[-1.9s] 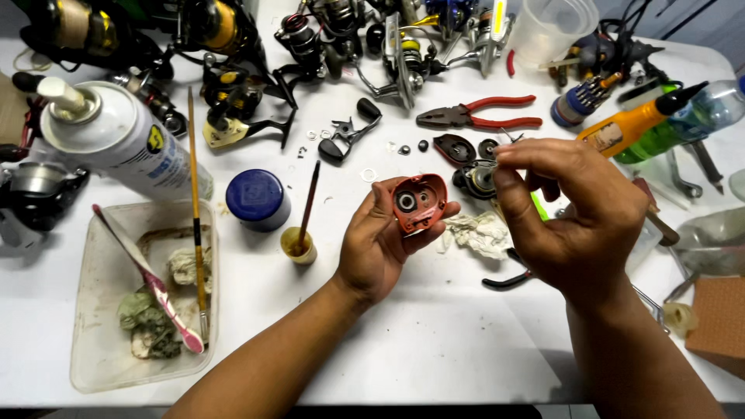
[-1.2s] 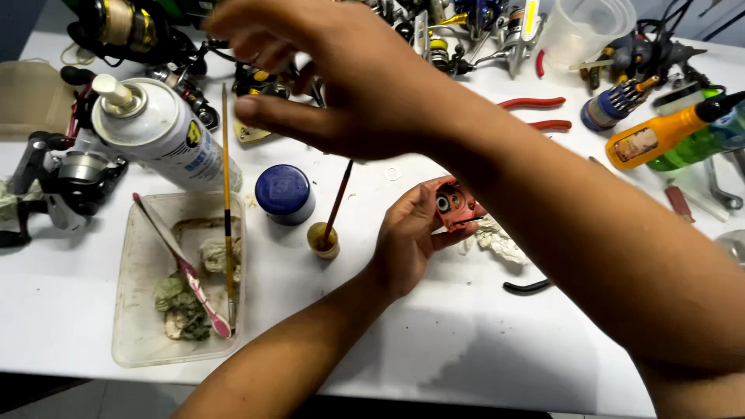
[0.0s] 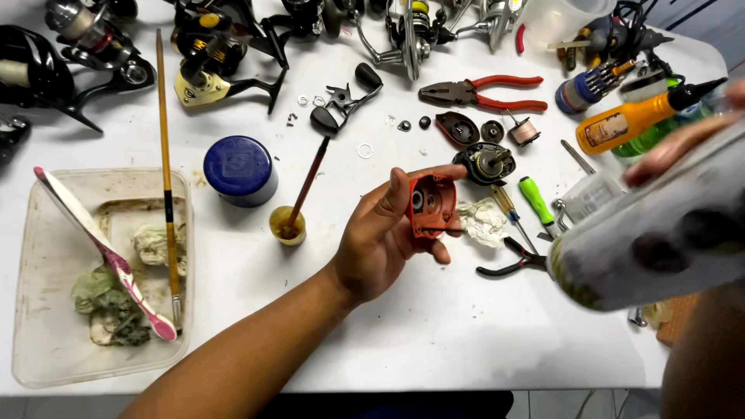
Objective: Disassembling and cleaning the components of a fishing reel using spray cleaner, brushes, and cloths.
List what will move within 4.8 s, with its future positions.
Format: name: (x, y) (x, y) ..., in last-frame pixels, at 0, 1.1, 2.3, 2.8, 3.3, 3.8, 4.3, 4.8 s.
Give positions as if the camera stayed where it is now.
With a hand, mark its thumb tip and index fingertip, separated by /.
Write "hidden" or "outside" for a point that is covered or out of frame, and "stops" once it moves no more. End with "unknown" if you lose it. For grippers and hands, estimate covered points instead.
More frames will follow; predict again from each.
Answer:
red reel side cover: (433, 206) (439, 234) (208, 358) outside outside outside (408, 368) (423, 328)
white aerosol spray can: (652, 227) (490, 264) (328, 330) (244, 380) outside outside (614, 358) (585, 363)
clear plastic tray: (105, 275) (105, 275) (106, 273) (88, 292) (69, 275) (508, 333) (460, 284) (458, 294)
pink and white toothbrush: (107, 254) (107, 254) (94, 253) (101, 288) (102, 250) (501, 307) (459, 262) (472, 253)
long yellow paintbrush: (168, 180) (168, 180) (158, 185) (168, 234) (135, 201) (674, 331) (546, 269) (602, 283)
wad of dirty rags: (126, 291) (126, 291) (122, 286) (103, 313) (125, 296) (467, 335) (437, 289) (420, 281)
left hand: (401, 175)/(461, 173) (427, 194)/(480, 217) (177, 356)/(186, 332) outside outside outside (413, 382)/(404, 331) (394, 322)/(445, 283)
right hand: outside/(681, 134) (465, 295)/(465, 230) (306, 361)/(280, 308) (224, 407)/(165, 369) outside (698, 385)/outside (557, 389)/(621, 334) (533, 394)/(577, 340)

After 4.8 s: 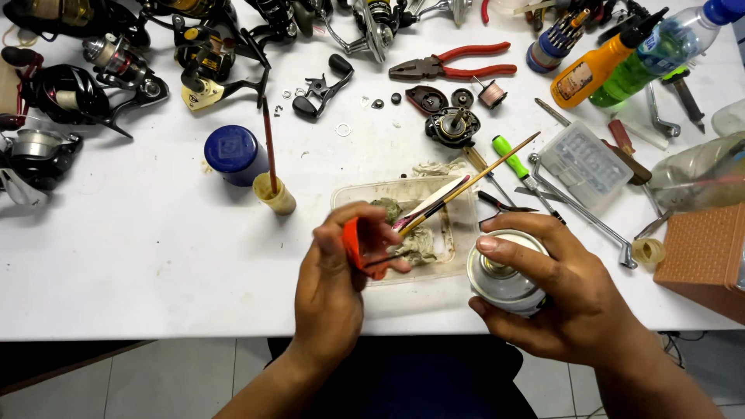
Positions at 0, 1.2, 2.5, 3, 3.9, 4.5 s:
red reel side cover: (359, 246) (410, 249) (406, 250) (406, 242) (399, 237) (410, 231)
white aerosol spray can: (510, 271) (471, 250) (465, 249) (465, 239) (475, 226) (534, 187)
left hand: (323, 233)/(385, 215) (381, 217)/(422, 221) (382, 220)/(419, 224) (378, 216)/(416, 217) (374, 215)/(404, 203) (413, 226)/(407, 203)
right hand: (475, 308)/(489, 246) (478, 289)/(419, 235) (474, 282)/(408, 240) (467, 275)/(412, 231) (475, 268)/(430, 211) (495, 217)/(528, 141)

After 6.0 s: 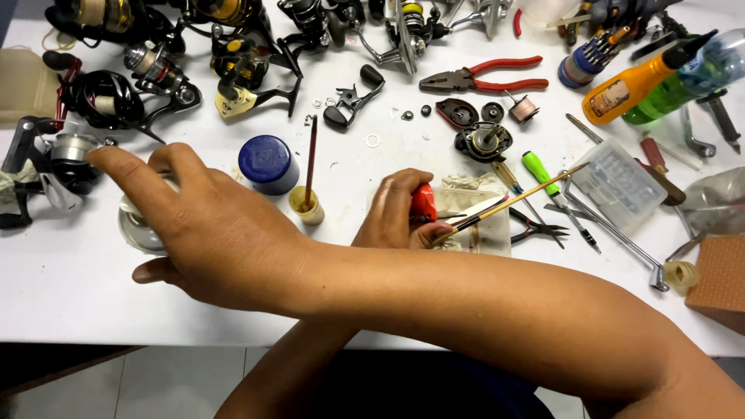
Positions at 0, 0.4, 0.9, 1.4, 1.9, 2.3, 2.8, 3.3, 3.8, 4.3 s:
red reel side cover: (423, 203) (430, 198) (455, 215) (438, 217) (415, 196) (413, 218) (410, 210) (412, 209) (411, 205) (415, 217)
white aerosol spray can: (145, 223) (193, 217) stops
pink and white toothbrush: (477, 208) (477, 208) (477, 208) (477, 208) (477, 208) (477, 207) (476, 206) (475, 205) (478, 229) (483, 227)
left hand: (447, 225)/(426, 175) (414, 206)/(436, 177) (431, 202)/(459, 182) (461, 240)/(447, 189) (430, 208)/(422, 175) (385, 190)/(427, 187) (386, 197)/(417, 176) (397, 199)/(412, 174) (399, 200)/(412, 173) (400, 205)/(418, 183)
right hand: (148, 281)/(96, 156) (393, 207)/(387, 135) (486, 226)/(488, 209) (569, 149)/(572, 146) (502, 218)/(502, 207) (444, 236)/(437, 230) (457, 226)/(432, 231) (495, 209)/(460, 195) (503, 224)/(469, 214) (495, 223)/(472, 211)

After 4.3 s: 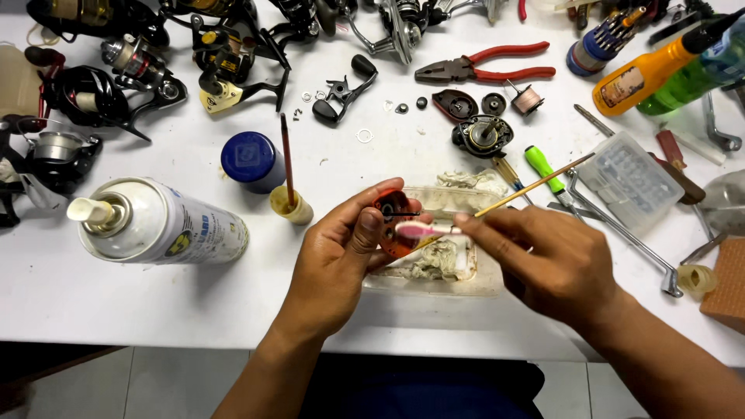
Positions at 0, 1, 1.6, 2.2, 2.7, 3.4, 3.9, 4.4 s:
red reel side cover: (396, 222) (407, 237) (404, 240) (373, 215) (404, 225) (388, 218) (403, 234) (407, 237)
pink and white toothbrush: (471, 232) (488, 213) (471, 219) (474, 239) (453, 215) (466, 221) (467, 219) (478, 216)
left hand: (376, 211)/(402, 184) (383, 221)/(412, 194) (370, 215)/(419, 197) (336, 205)/(378, 171) (365, 212)/(410, 183) (366, 227)/(390, 178) (369, 226)/(409, 193) (376, 221)/(424, 200)
right hand: (486, 227)/(459, 215) (503, 218)/(465, 209) (502, 230)/(458, 223) (490, 239)/(469, 222) (481, 229)/(450, 209) (502, 229)/(475, 223) (518, 224)/(474, 215) (510, 230)/(474, 219)

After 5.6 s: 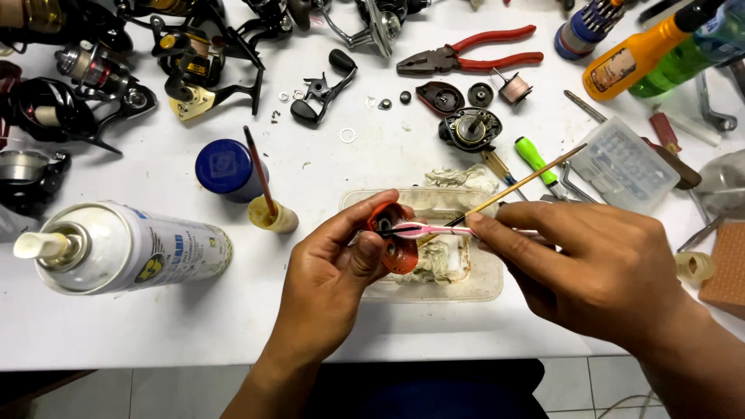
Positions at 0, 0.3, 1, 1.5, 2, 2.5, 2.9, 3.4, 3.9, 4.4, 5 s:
red reel side cover: (393, 237) (390, 236) (399, 248) (387, 241) (387, 237) (388, 238) (388, 238) (377, 233) (371, 220) (377, 223) (348, 229)
pink and white toothbrush: (470, 232) (483, 247) (483, 253) (463, 253) (470, 251) (478, 244) (467, 247) (511, 240) (419, 266) (398, 253) (398, 253)
left hand: (380, 238)/(398, 198) (373, 235)/(391, 197) (368, 239)/(413, 209) (353, 244)/(399, 200) (354, 244)/(393, 192) (364, 246)/(392, 193) (371, 254)/(388, 191) (366, 249)/(372, 188) (366, 241)/(360, 175) (389, 248)/(379, 189) (356, 250)/(345, 194)
right hand: (500, 234)/(472, 221) (507, 250)/(486, 236) (506, 252)/(481, 242) (487, 263)/(467, 243) (501, 251)/(472, 240) (507, 243)/(476, 235) (500, 249)/(463, 237) (528, 251)/(509, 233) (459, 272)/(423, 261) (575, 211)/(582, 195) (449, 286)/(432, 258)

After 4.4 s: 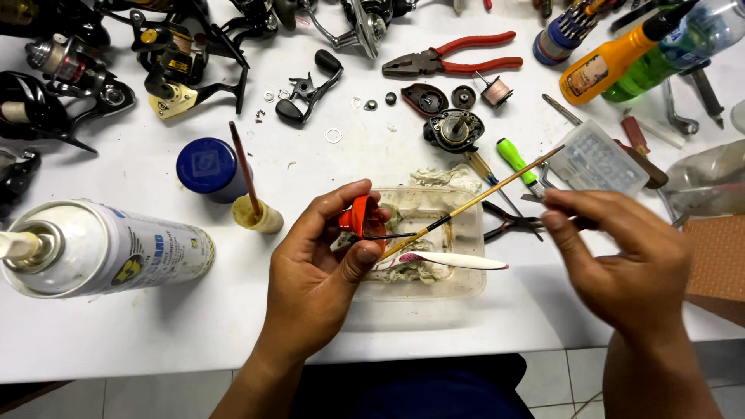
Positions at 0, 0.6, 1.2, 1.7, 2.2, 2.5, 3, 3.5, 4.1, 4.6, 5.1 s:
red reel side cover: (364, 221) (335, 227) (323, 226) (324, 227) (321, 228) (320, 257) (320, 260) (322, 259) (321, 255) (347, 241) (370, 242)
long yellow paintbrush: (468, 205) (468, 205) (468, 205) (468, 205) (468, 205) (468, 205) (468, 205) (468, 205) (468, 205) (466, 194) outside
wad of dirty rags: (402, 247) (402, 247) (380, 246) (374, 235) (339, 181) (313, 142) (176, 169) (172, 170) (182, 155) stops
left hand: (377, 246)/(367, 188) (345, 248)/(332, 193) (336, 253)/(328, 191) (332, 251)/(318, 190) (335, 256)/(316, 195) (320, 293)/(313, 216) (330, 298)/(323, 225) (325, 299)/(322, 225) (313, 297)/(307, 222) (357, 276)/(331, 209) (379, 279)/(345, 210)
right hand: (555, 210)/(561, 195) (436, 283)/(419, 256) (419, 259)/(395, 254) (396, 227)/(376, 214) (374, 233)/(386, 221) (316, 140)/(313, 120) (181, 164)/(163, 152) (179, 167)/(149, 150) (428, 253)/(404, 224) (452, 221)/(433, 220) outside

